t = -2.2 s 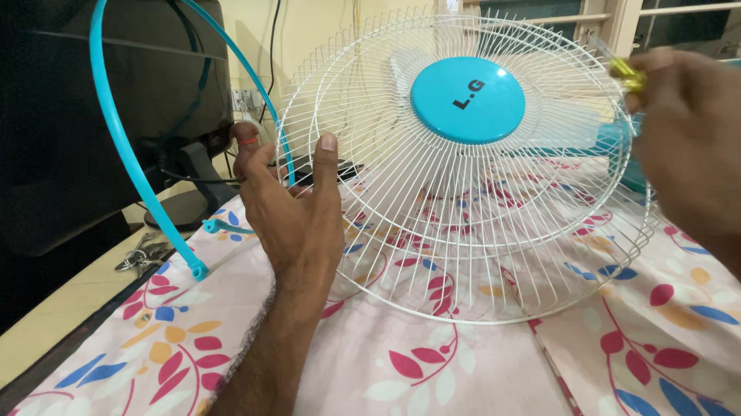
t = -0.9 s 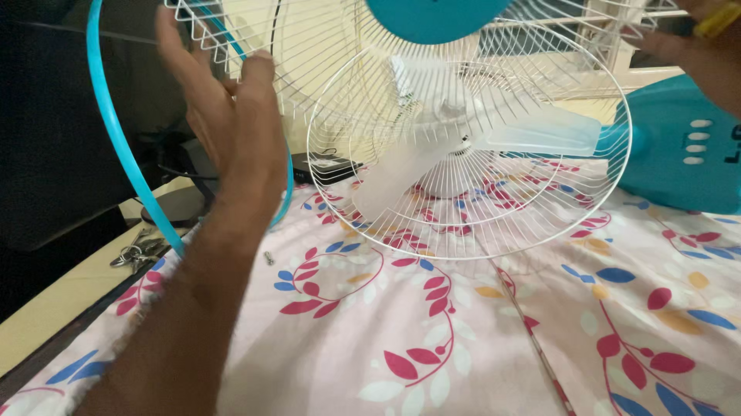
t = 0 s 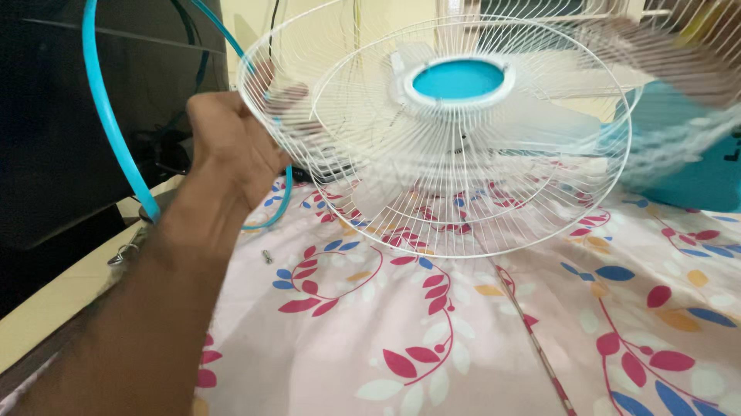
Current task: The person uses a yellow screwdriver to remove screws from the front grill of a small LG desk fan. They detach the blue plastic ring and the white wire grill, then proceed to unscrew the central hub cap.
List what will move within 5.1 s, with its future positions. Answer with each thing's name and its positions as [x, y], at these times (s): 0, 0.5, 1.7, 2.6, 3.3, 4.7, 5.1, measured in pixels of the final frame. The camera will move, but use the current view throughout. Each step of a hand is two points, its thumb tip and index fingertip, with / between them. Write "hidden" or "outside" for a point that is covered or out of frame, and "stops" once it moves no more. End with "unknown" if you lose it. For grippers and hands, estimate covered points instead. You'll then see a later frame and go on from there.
white wire front fan grill with blue hub cap: [461, 92] [455, 129] [477, 132] [474, 136] [469, 133] [463, 135] [460, 135]
yellow screwdriver: [706, 21] hidden [530, 115] [528, 124] [514, 130] [500, 125] [495, 126]
left hand: [252, 87]/[292, 73] [293, 148]/[284, 125] [306, 173]/[306, 152] [446, 189]/[451, 162] [443, 192]/[443, 164] [440, 202]/[453, 167] [446, 200]/[452, 164]
right hand: [644, 14]/[636, 47] [691, 53]/[674, 79] [508, 128]/[505, 128] [512, 134]/[512, 118] [493, 149]/[498, 128] [486, 139]/[507, 82] [489, 129]/[524, 76]

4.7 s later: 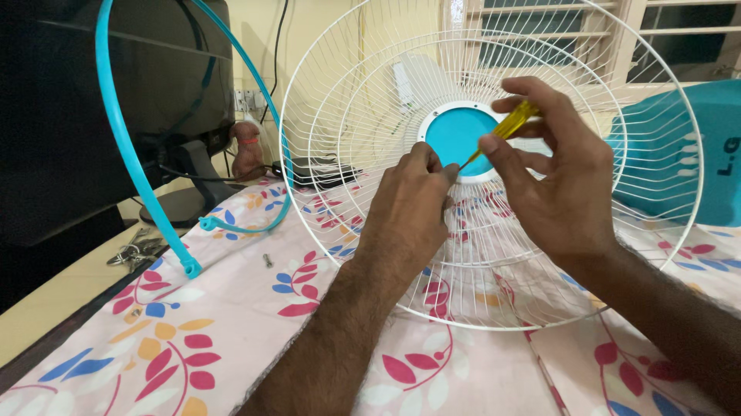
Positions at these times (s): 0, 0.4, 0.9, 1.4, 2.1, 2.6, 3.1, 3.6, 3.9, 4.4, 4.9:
yellow screwdriver: [500, 132] [496, 132] [471, 135] [481, 127] [471, 126] [439, 133] [473, 127] [480, 131] [491, 129] [494, 116] [561, 88]
left hand: [440, 207]/[453, 173] [445, 204]/[452, 170] [430, 210]/[436, 184] [430, 202]/[429, 145] [427, 195]/[428, 148] [430, 198]/[442, 157] [427, 203]/[440, 158] [433, 194]/[437, 137] [427, 185]/[445, 144] [443, 180]/[462, 163] [444, 194]/[462, 170]
right hand: [487, 145]/[508, 90] [490, 135]/[524, 85] [457, 151]/[465, 127] [477, 131]/[494, 77] [465, 135]/[481, 86] [449, 149]/[442, 79] [460, 137]/[470, 78] [456, 136]/[469, 95] [488, 130]/[505, 76] [482, 114]/[496, 56] [575, 90]/[593, 46]

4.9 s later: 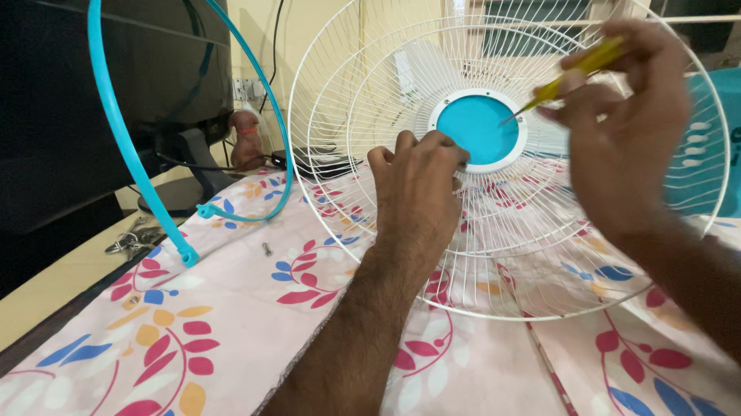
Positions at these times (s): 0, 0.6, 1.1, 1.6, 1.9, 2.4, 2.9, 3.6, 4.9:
yellow screwdriver: [567, 79] [582, 76] [580, 78] [565, 79] [565, 71] [572, 76] [568, 74] [570, 74] [575, 96]
left hand: [446, 187]/[465, 162] [461, 183]/[461, 173] [457, 182]/[463, 171] [452, 186]/[462, 176] [450, 187]/[460, 175] [448, 191]/[461, 173] [454, 189]/[460, 176] [451, 188]/[457, 179] [445, 193]/[447, 163]
right hand: [582, 81]/[601, 35] [598, 67]/[625, 37] [589, 73]/[619, 39] [559, 78]/[584, 40] [554, 66]/[577, 27] [559, 66]/[590, 41] [560, 65]/[581, 30] [566, 59]/[576, 10] [538, 103]/[541, 96]

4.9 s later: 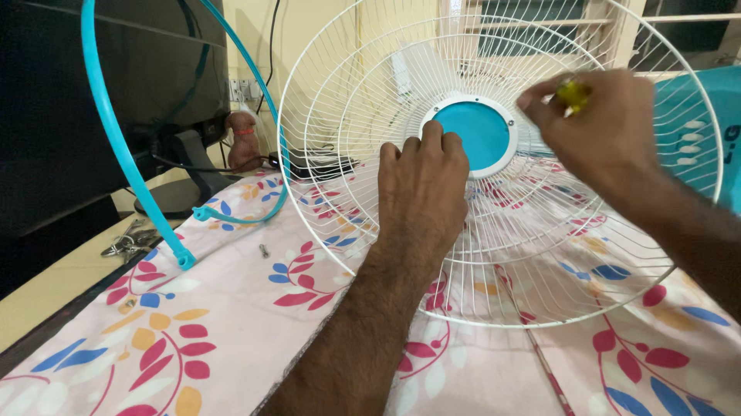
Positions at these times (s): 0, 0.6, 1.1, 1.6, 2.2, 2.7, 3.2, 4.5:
white wire front fan grill with blue hub cap: [470, 135] [470, 137] [471, 136] [473, 137] [474, 139] [469, 140] [477, 141] [488, 142]
yellow screwdriver: [570, 95] [546, 112] [539, 109] [552, 99] [542, 112] [545, 89] [489, 69] [486, 57]
small metal screw: [511, 122] [507, 126] [507, 123] [509, 120] [473, 136] hidden hidden hidden
left hand: [441, 192]/[443, 162] [445, 191]/[440, 154] [449, 190]/[444, 151] [451, 179]/[449, 159] [477, 144]/[470, 143] [451, 148]/[449, 144] [477, 175]/[490, 171] [487, 179]/[501, 174]
right hand: [532, 102]/[536, 95] [509, 131]/[519, 118] [511, 136]/[517, 121] [513, 135]/[516, 114] [485, 142]/[480, 137] [544, 58]/[524, 67] [482, 74]/[481, 65] [470, 62]/[482, 19]

